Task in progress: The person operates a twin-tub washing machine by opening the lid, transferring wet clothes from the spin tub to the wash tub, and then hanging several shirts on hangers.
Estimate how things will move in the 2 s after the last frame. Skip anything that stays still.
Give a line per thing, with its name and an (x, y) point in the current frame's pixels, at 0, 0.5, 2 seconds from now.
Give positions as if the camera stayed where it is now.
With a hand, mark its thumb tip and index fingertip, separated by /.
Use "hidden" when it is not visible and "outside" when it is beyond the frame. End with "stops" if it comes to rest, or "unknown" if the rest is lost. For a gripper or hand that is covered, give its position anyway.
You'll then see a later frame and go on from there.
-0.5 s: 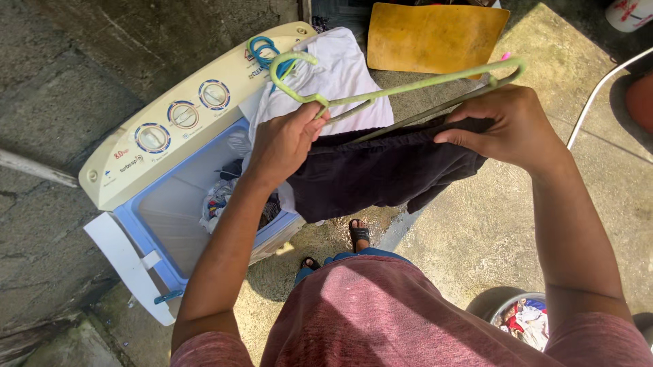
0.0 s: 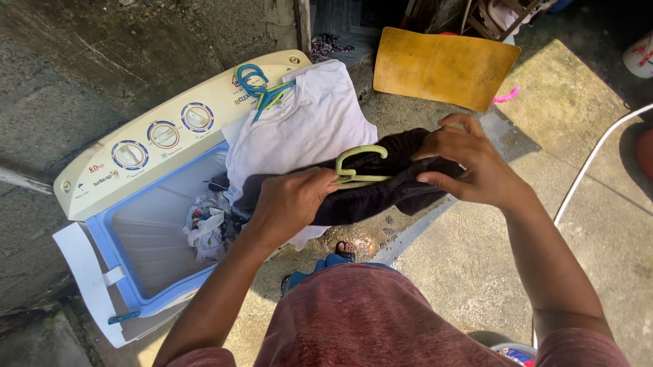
light green plastic hanger: (357, 175) (259, 97) outside
black garment: (372, 192) (303, 146) outside
bunch of white shirts on hangers: (301, 124) (301, 124) outside
left hand: (330, 184)/(330, 174) (271, 115)/(252, 104) outside/(468, 355)
right hand: (418, 180)/(422, 159) (263, 80)/(269, 65) outside/(531, 360)

